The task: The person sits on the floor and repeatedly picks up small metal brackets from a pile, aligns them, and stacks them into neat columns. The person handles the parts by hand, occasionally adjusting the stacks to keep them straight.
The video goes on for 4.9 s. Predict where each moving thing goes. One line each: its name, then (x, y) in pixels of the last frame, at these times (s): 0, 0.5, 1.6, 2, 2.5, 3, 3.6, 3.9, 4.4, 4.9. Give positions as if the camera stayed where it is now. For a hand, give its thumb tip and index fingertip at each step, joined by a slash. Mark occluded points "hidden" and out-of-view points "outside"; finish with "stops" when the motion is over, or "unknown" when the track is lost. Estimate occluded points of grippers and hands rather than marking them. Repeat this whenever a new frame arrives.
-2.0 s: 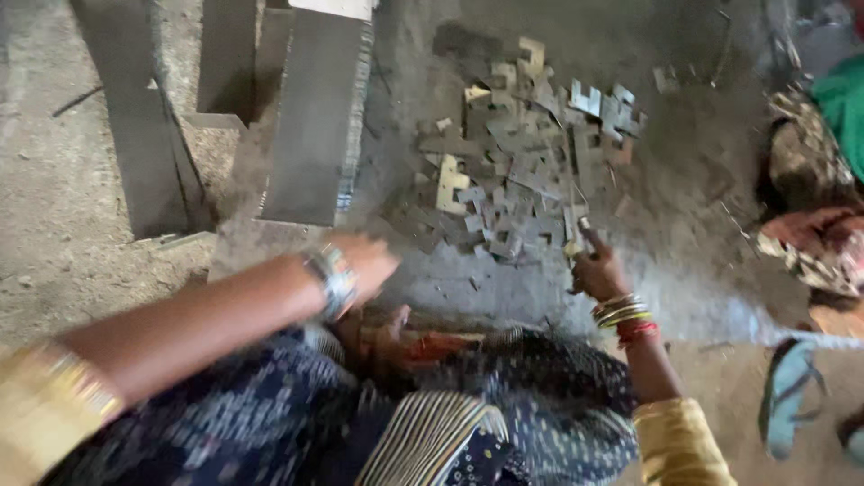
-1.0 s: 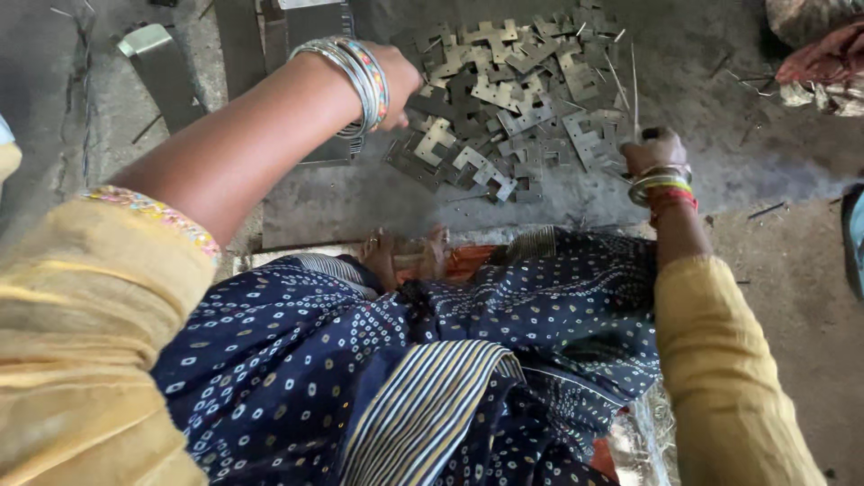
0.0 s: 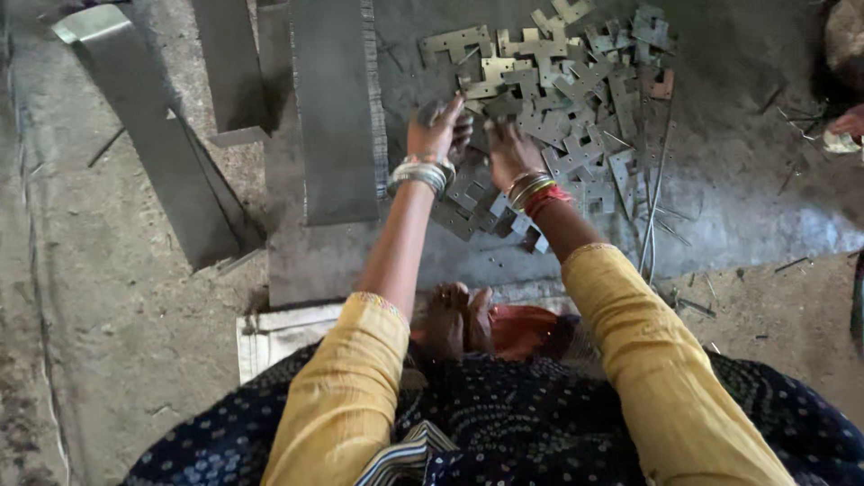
stack of E-shaped metal brackets: (462, 132) (460, 127) (454, 136) (464, 150) (476, 158) (486, 161) (478, 165) (473, 162) (477, 155) (472, 151)
left hand: (465, 99)/(467, 110) (438, 111)/(439, 117) (421, 98)/(442, 110) (450, 111)/(471, 121) (459, 115)/(470, 137) (470, 120)/(473, 131) (463, 127)/(470, 138) (448, 124)/(473, 132) (450, 121)/(476, 144) (454, 121)/(485, 139)
right hand: (494, 157)/(491, 127) (510, 124)/(514, 116) (509, 196)/(521, 188) (532, 161)/(545, 153) (560, 185)/(580, 172) (568, 141)/(568, 116) (551, 137)/(548, 104) (553, 124)/(547, 98) (549, 176)/(566, 150) (544, 133)/(539, 124)

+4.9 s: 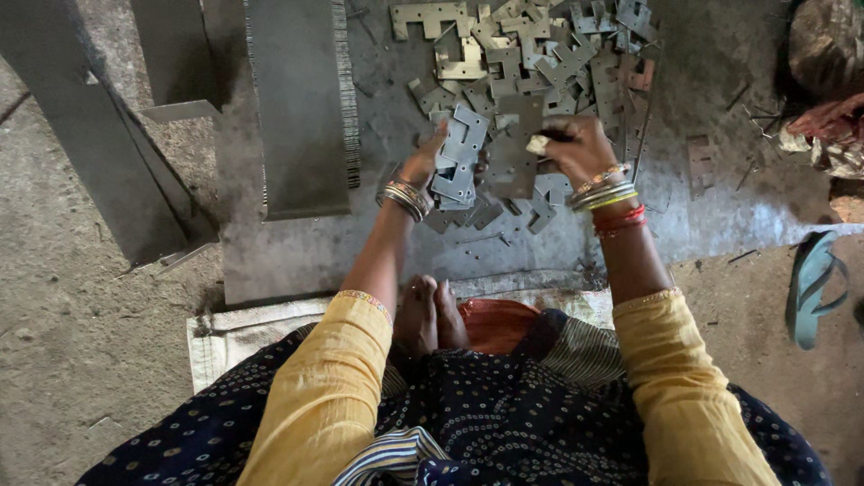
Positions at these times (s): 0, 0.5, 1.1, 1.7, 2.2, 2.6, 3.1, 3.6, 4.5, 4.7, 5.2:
stack of E-shaped metal brackets: (459, 155) (453, 159) (450, 146) (452, 148) (450, 154) (448, 150) (454, 152) (453, 141) (438, 135) (437, 135) (439, 143)
left hand: (442, 122)/(472, 143) (427, 112)/(456, 130) (411, 108)/(453, 118) (416, 110)/(450, 123) (422, 116)/(442, 120) (436, 118)/(437, 132) (455, 133)/(458, 131) (424, 107)/(456, 108) (402, 104)/(403, 94) (397, 107)/(409, 93) (406, 112)/(409, 99)
right hand: (537, 145)/(533, 135) (521, 140)/(515, 112) (518, 187)/(516, 155) (526, 151)/(538, 130) (520, 122)/(541, 109) (538, 141)/(534, 142) (503, 161)/(493, 150) (515, 86)/(535, 81) (497, 136)/(510, 101) (510, 125)/(514, 100) (505, 99)/(541, 80)

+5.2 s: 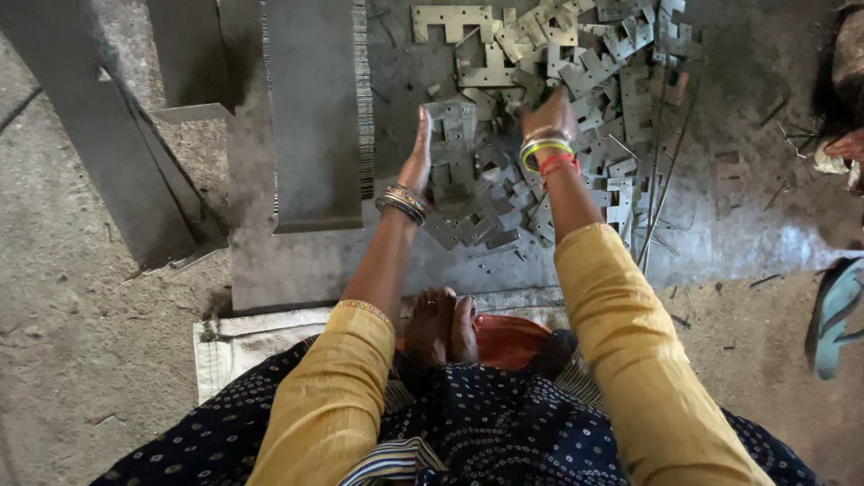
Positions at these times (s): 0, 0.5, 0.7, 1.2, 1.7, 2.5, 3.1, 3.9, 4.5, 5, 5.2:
stack of E-shaped metal brackets: (451, 151) (453, 158) (457, 162) (455, 162) (458, 167) (459, 162) (467, 158) (459, 171) stops
left hand: (420, 119)/(422, 106) (420, 114)/(465, 122) (408, 115)/(445, 113) (434, 124)/(457, 125) (438, 127)/(470, 134) (451, 132)/(469, 141) (454, 140)/(462, 134) (448, 153)/(469, 155) (456, 155)/(472, 154) (453, 159)/(467, 160) (444, 147)/(463, 153)
right hand: (518, 110)/(555, 93) (515, 108)/(536, 91) (513, 137)/(534, 103) (530, 158)/(532, 140) (549, 125)/(533, 103) (535, 152)/(541, 141) (540, 189)/(565, 190) (590, 156)/(585, 128) (569, 133)/(571, 109) (544, 150)/(549, 132) (545, 180)/(549, 147)

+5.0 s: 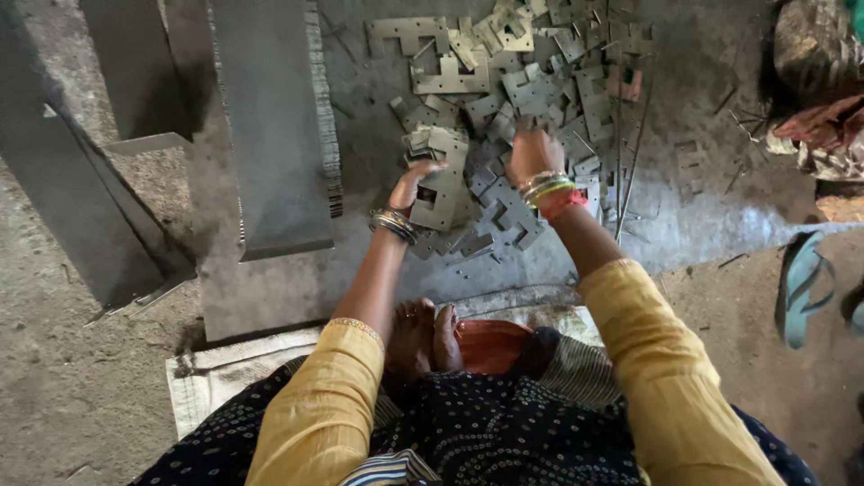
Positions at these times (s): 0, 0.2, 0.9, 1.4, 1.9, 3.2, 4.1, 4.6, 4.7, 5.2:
stack of E-shaped metal brackets: (439, 175) (442, 180) (444, 172) (444, 184) (444, 182) (442, 181) (443, 168) (433, 139) (415, 126) (317, 154)
left hand: (430, 165)/(444, 164) (419, 153)/(439, 158) (424, 148)/(442, 150) (429, 160)/(440, 148) (427, 153)/(444, 149) (423, 153)/(433, 145) (422, 150)/(438, 153) (434, 152)/(444, 136) (423, 150)/(411, 121) (317, 199)/(299, 147)
right hand: (520, 148)/(523, 130) (522, 178)/(523, 145) (571, 196)/(584, 180) (516, 152)/(534, 122) (541, 170)/(541, 137) (517, 159)/(526, 133) (548, 173)/(547, 162) (462, 167)/(470, 133) (441, 167)/(472, 117) (334, 188)/(380, 123)

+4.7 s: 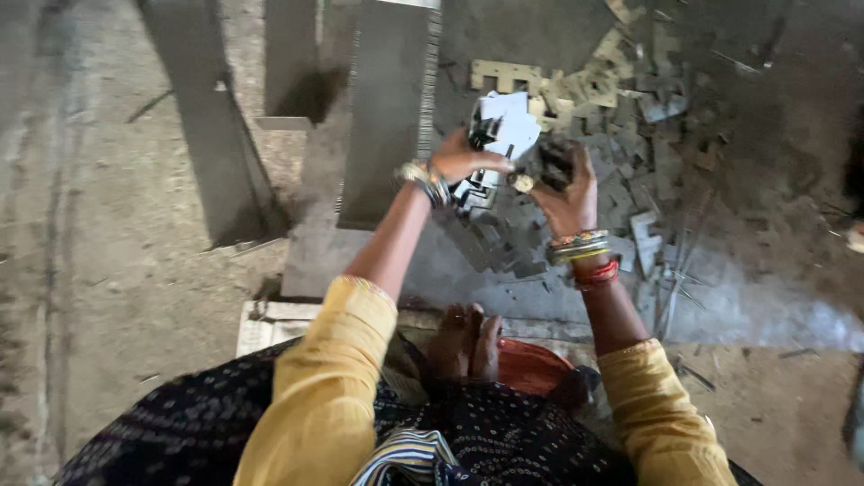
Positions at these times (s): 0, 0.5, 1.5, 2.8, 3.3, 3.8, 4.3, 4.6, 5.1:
stack of E-shaped metal brackets: (497, 146) (411, 155) (389, 150) (390, 141) (398, 148) (394, 156) (397, 160) (396, 161) (404, 164)
left hand: (501, 167)/(493, 143) (404, 190)/(398, 148) (327, 95)/(347, 87) (391, 200)/(385, 186) (373, 186)/(356, 130) (368, 186)/(368, 89) (370, 149)/(355, 112) (359, 135)/(348, 134) (406, 185)/(412, 137)
right hand: (516, 180)/(551, 140) (417, 188)/(468, 139) (405, 184)/(440, 123) (416, 186)/(434, 122) (415, 189)/(437, 123) (424, 202)/(436, 130) (406, 200)/(448, 143) (406, 196)/(434, 139) (421, 159)/(418, 110)

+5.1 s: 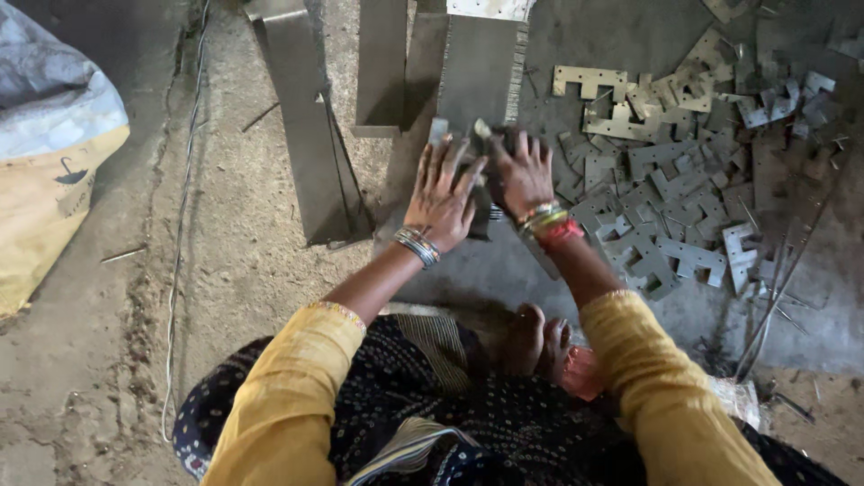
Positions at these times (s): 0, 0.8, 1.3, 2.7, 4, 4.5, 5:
small bunch of E-shaped metal brackets: hidden hidden hidden (586, 210) hidden hidden (619, 209)
left hand: (477, 202)/(483, 156) (473, 215)/(484, 169) (484, 226)/(495, 181) (597, 228)/(593, 223) (665, 238)/(669, 237) (639, 215)/(635, 201) (616, 178)/(629, 190)
right hand: (491, 175)/(489, 129) (582, 149)/(609, 112) (717, 267)/(728, 260) (666, 241)/(665, 231) (640, 278)/(622, 247) (643, 232)/(628, 204) (707, 256)/(685, 234)

